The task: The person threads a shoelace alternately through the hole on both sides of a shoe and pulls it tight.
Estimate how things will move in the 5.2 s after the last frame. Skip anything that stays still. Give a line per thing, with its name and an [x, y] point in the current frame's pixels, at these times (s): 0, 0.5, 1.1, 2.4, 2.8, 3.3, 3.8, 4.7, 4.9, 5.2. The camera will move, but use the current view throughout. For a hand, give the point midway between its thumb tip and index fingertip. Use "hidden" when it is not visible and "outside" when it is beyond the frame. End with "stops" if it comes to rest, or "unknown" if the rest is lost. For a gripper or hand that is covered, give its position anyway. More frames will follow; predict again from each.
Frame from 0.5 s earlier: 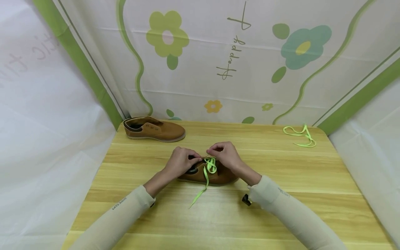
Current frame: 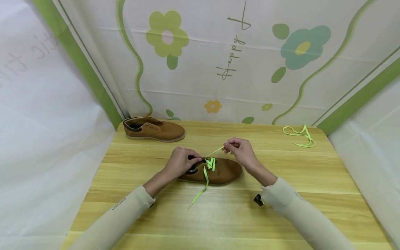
brown leather shoe: [209, 172] [209, 173] [209, 172] [208, 171] [208, 171] [210, 166] [216, 147] [224, 129] stops
neon green shoelace: [210, 164] [210, 164] [210, 164] [210, 163] [210, 163] [212, 158] [219, 140] [226, 123] stops
left hand: [202, 161] [201, 161] [202, 160] [187, 165] [184, 169] [187, 166] [195, 146] [205, 125] stops
right hand: [225, 146] [237, 142] [246, 147] [229, 171] [228, 172] [230, 166] [236, 148] [241, 129] stops

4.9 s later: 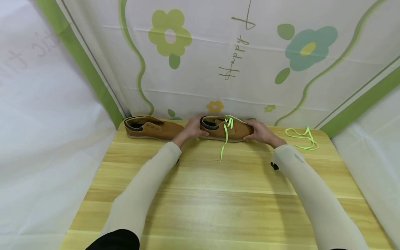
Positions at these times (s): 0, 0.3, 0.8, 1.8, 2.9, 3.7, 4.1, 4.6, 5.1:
brown leather shoe: [155, 129] [155, 129] [155, 129] [155, 129] [155, 130] [154, 130] [155, 130] [159, 135] [169, 139]
left hand: [208, 125] [209, 125] [205, 123] [165, 118] [128, 126] [132, 130] [131, 130] [135, 135] [145, 141]
right hand: [244, 130] [245, 130] [246, 128] [213, 125] [180, 133] [178, 131] [179, 131] [184, 135] [196, 140]

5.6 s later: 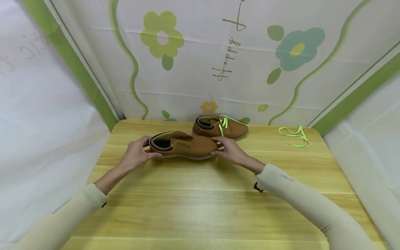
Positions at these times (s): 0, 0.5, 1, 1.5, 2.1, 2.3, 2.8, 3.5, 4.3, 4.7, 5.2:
brown leather shoe: [183, 147] [200, 158] [206, 167] [207, 172] stops
neon green shoelace: [297, 136] [297, 136] [297, 136] [297, 136] [297, 136] [297, 136] [297, 136] [297, 136] [294, 135] [285, 133] [275, 146]
left hand: [156, 148] [171, 160] [178, 169] [179, 175] [180, 175] [180, 173] [190, 172] [203, 176] [209, 176] stops
right hand: [212, 146] [228, 160] [236, 170] [236, 174] [236, 175] [238, 174] [267, 152] [294, 145] [292, 145] [287, 140] [265, 148]

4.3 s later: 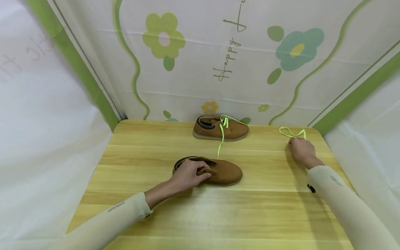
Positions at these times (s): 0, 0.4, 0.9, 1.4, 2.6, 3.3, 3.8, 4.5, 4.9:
neon green shoelace: [294, 134] [286, 132] [276, 145] [265, 153] [258, 170] stops
right hand: [292, 145] [288, 140] [266, 148] [245, 167] [217, 182] [216, 179] [213, 176] [213, 176] [217, 169]

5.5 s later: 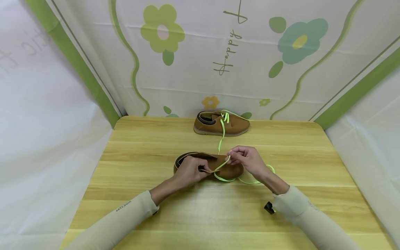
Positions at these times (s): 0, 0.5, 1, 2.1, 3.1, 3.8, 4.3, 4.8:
left hand: [211, 175] [210, 174] [211, 174] [210, 173] [207, 155] [211, 156] stops
right hand: [229, 155] [243, 148] [256, 141] [262, 142] [265, 140] [253, 149] [241, 156] [229, 161]

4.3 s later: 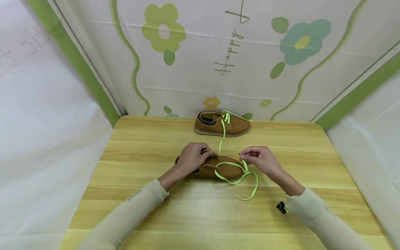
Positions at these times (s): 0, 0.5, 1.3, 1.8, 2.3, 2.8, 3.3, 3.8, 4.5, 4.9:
right hand: [242, 157] [230, 162] [220, 161] [218, 159] [216, 156] [214, 157] [213, 158] [215, 155] [236, 142] [250, 138]

